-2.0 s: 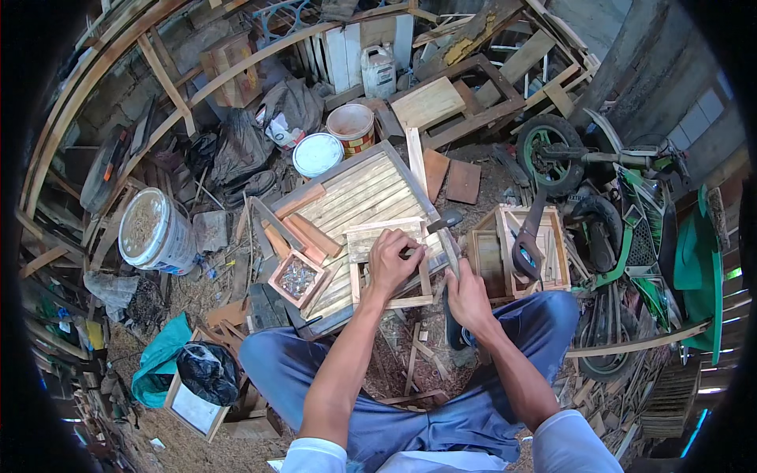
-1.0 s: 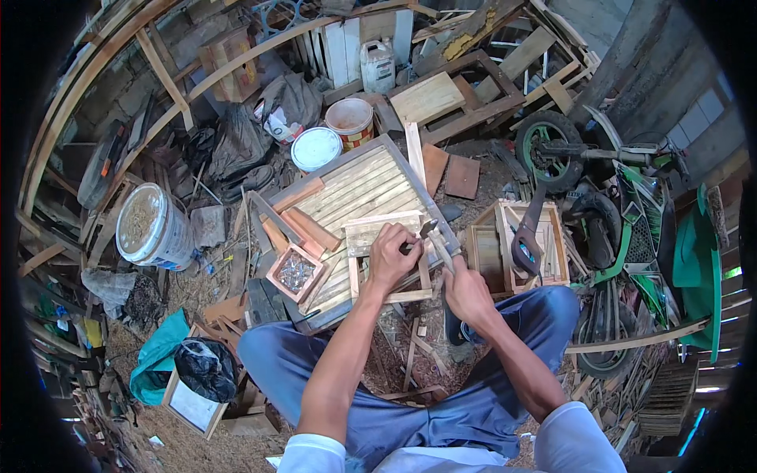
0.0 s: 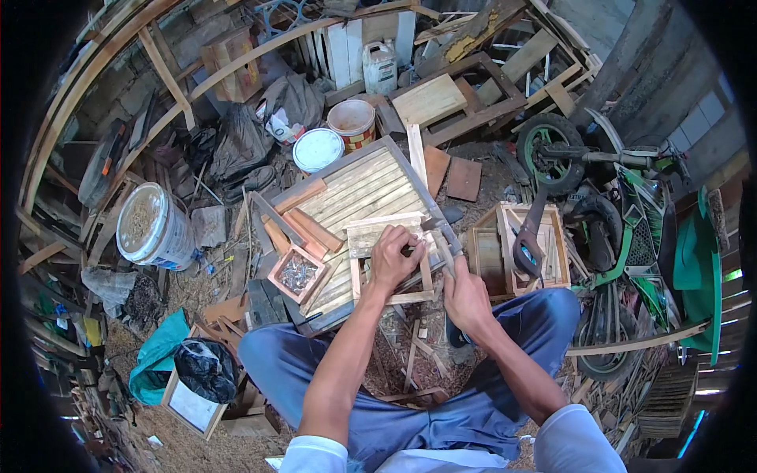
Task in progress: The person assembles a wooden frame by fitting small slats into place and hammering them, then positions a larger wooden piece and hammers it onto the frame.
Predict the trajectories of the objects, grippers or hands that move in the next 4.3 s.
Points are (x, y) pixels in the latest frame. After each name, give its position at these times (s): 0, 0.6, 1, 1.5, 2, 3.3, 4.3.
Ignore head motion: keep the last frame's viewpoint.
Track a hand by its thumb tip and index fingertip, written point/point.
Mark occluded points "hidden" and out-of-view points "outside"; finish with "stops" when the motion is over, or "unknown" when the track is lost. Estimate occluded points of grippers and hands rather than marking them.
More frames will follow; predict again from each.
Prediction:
left hand: (421, 241)/(413, 242) (420, 240)/(412, 242) (420, 240)/(412, 242) (419, 240)/(411, 241) (419, 239)/(410, 240) (351, 251)/(339, 250) (392, 209)/(386, 199)
right hand: (446, 272)/(454, 265) (447, 270)/(456, 267) (446, 272)/(454, 266) (445, 271)/(452, 265) (446, 268)/(454, 263) (428, 250)/(429, 246) (424, 255)/(427, 248)

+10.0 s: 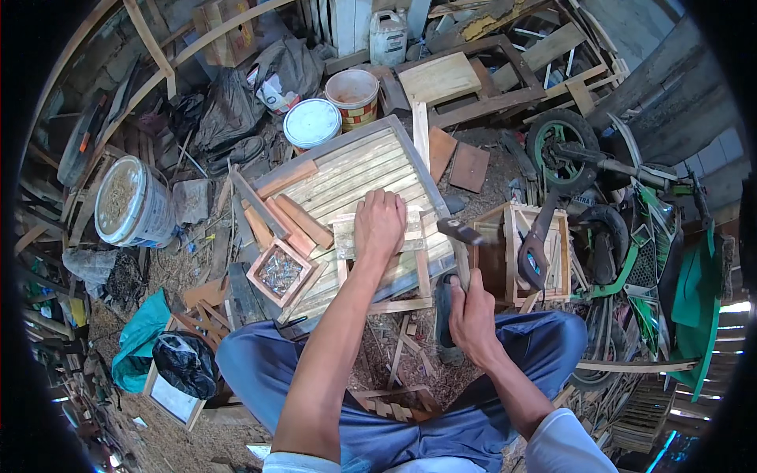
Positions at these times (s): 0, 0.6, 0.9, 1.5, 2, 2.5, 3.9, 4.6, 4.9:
hammer with wooden handle: (461, 260) (439, 263) (443, 261) (445, 258) (464, 247) (437, 260) stops
right hand: (448, 279)/(456, 281) (440, 280)/(451, 281) (445, 278)/(455, 282) (445, 283)/(454, 282) (459, 269)/(466, 271) (445, 277)/(454, 275) stops

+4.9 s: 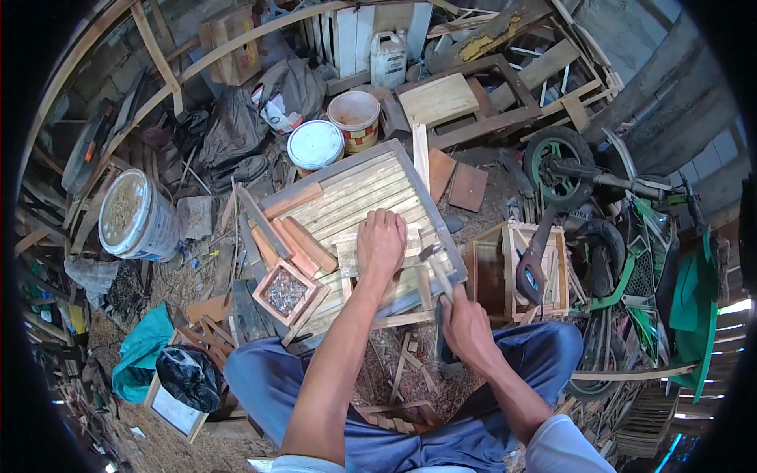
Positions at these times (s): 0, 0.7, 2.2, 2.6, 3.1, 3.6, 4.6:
hammer with wooden handle: (441, 276) (438, 274) (442, 256) (451, 247) (444, 249) (351, 294) (368, 296)
small wooden frame with slats: (385, 274) (387, 274) (398, 302) (406, 297) (393, 312) (399, 335) (399, 335)
right hand: (446, 297)/(455, 293) (444, 290)/(455, 288) (418, 271)/(431, 253) (433, 264)/(443, 250) (431, 264)/(441, 253) (357, 314)/(360, 290) (372, 314)/(376, 291)

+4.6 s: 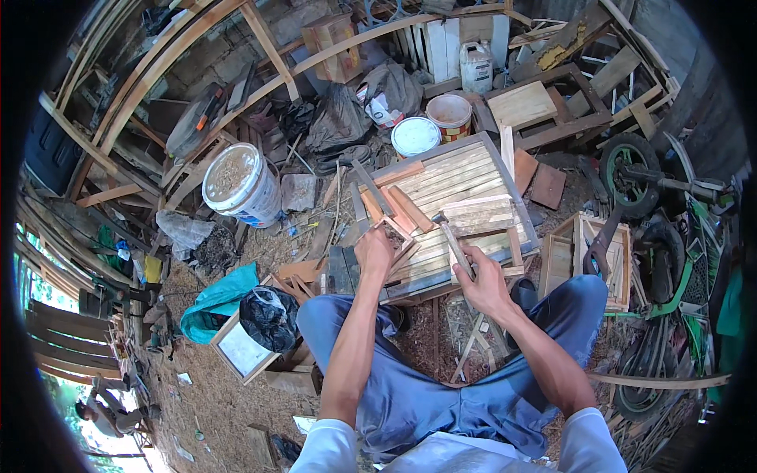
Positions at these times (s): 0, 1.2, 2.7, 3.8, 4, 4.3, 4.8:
hammer with wooden handle: (457, 250) (497, 253) (491, 266) (486, 274) (486, 278) (485, 277) (488, 272)
left hand: (385, 234)/(385, 230) (419, 248)/(419, 245) (461, 265)/(461, 262) stops
right hand: (457, 264)/(463, 247) (502, 265)/(508, 257) (487, 278)/(488, 267) (487, 284)/(491, 273) (487, 290)/(491, 281) stops

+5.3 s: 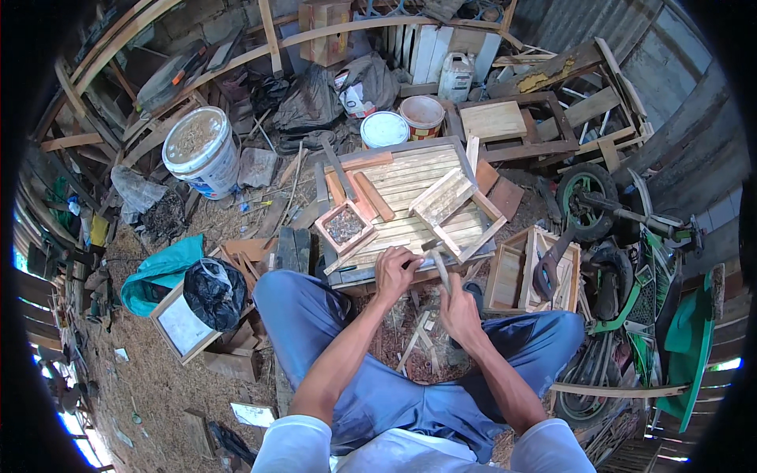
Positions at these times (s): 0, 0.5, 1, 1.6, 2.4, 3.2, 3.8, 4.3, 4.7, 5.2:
hammer with wooden handle: (442, 271) (442, 271) (484, 257) (509, 259) (515, 259) (499, 263) stops
small wooden frame with slats: (458, 214) (458, 214) (458, 214) (457, 209) (455, 192) (446, 195) stops
small metal nail: (422, 258) (422, 258) hidden hidden hidden (487, 246) stops
left hand: (422, 258)/(417, 257) (420, 257)/(416, 256) (453, 249)/(452, 244) (465, 255)/(470, 250) (456, 225)/(461, 222) (486, 244)/(483, 241) stops
right hand: (442, 285)/(448, 279) (444, 284)/(449, 276) (481, 267)/(486, 260) (505, 260)/(508, 258) (513, 262)/(515, 260) (498, 275)/(504, 271) (499, 274)/(506, 272) (505, 267)/(510, 264) (501, 268)/(506, 265) (500, 272)/(506, 269)

